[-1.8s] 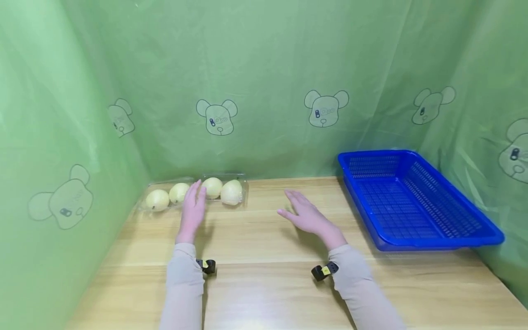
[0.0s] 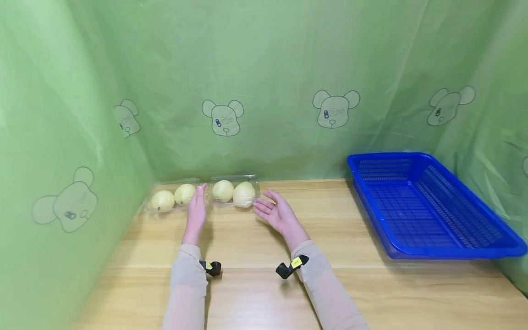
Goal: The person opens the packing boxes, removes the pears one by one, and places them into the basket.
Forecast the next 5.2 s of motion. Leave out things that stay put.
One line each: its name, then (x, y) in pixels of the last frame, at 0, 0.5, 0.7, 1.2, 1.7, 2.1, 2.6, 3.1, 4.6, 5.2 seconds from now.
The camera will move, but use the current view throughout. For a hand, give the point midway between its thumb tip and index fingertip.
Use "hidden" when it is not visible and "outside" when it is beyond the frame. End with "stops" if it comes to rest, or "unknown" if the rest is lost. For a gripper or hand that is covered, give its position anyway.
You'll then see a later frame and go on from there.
clear plastic clamshell box: (234, 191) (242, 195) (246, 196) (259, 198) (272, 204) (277, 205) (278, 206) (278, 206) (277, 205) (274, 204)
left hand: (217, 184) (221, 187) (224, 189) (239, 191) (251, 195) (257, 196) (265, 192) (291, 204) (303, 223) (305, 221)
right hand: (280, 191) (285, 197) (290, 198) (303, 198) (314, 201) (319, 202) (321, 197) (323, 189) (317, 190) (316, 194)

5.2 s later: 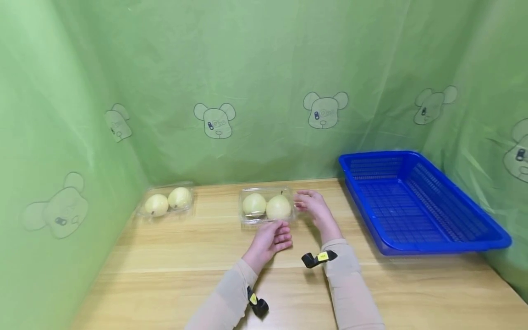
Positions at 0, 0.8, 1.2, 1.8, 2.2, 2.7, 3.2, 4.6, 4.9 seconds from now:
right hand: (309, 194) (306, 195) (304, 193) (299, 201) (300, 202) (300, 203) (300, 205) (301, 201) (302, 201)

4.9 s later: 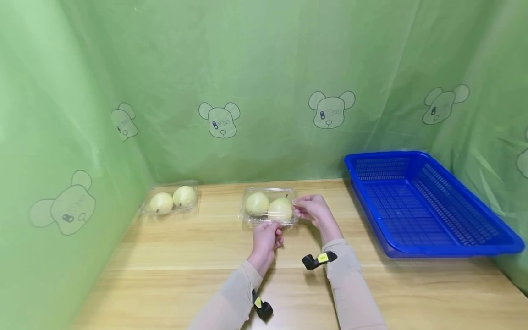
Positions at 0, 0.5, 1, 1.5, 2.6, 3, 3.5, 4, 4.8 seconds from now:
left hand: (294, 223) (293, 224) (297, 224) (300, 225) (302, 229) (281, 210) (261, 197) stops
right hand: (307, 201) (309, 200) (311, 198) (311, 198) (315, 196) (318, 195) (323, 193) (316, 182) (280, 224)

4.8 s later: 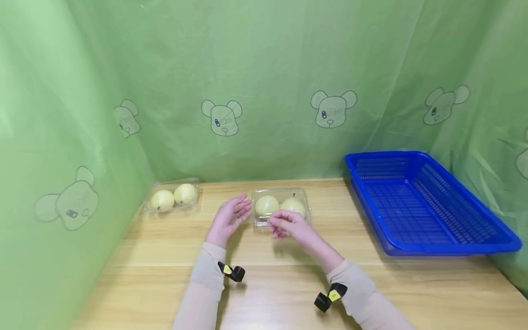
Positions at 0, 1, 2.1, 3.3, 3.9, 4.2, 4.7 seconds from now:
left hand: (259, 196) (259, 197) (267, 207) (267, 209) (267, 208) (267, 206) (265, 204)
right hand: (281, 222) (283, 224) (282, 230) (281, 232) stops

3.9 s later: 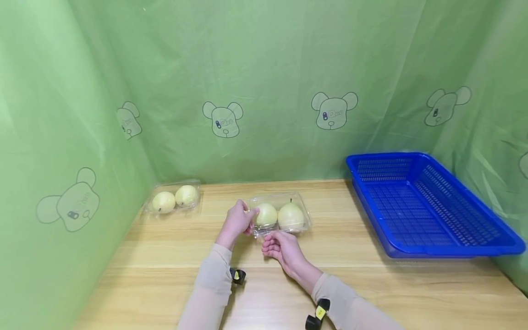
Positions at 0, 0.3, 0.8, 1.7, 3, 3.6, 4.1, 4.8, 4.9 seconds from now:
left hand: (268, 210) (267, 208) (266, 205) (265, 196) (263, 187) (264, 185) (264, 187) (266, 194) (267, 195)
right hand: (281, 235) (280, 236) (279, 235) (280, 232) (318, 201) (318, 204) stops

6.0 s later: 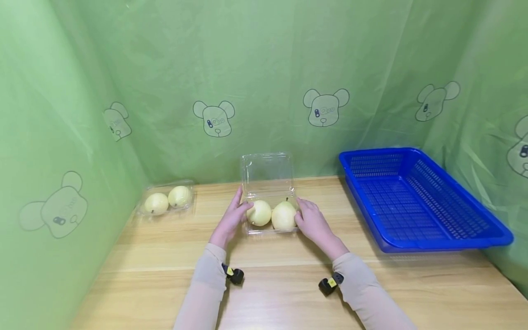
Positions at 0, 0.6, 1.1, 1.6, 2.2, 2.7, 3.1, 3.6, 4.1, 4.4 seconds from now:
right hand: (310, 204) (310, 204) (310, 204) (310, 204) (310, 203) (310, 203) (310, 204) (301, 200) (290, 208) (290, 212)

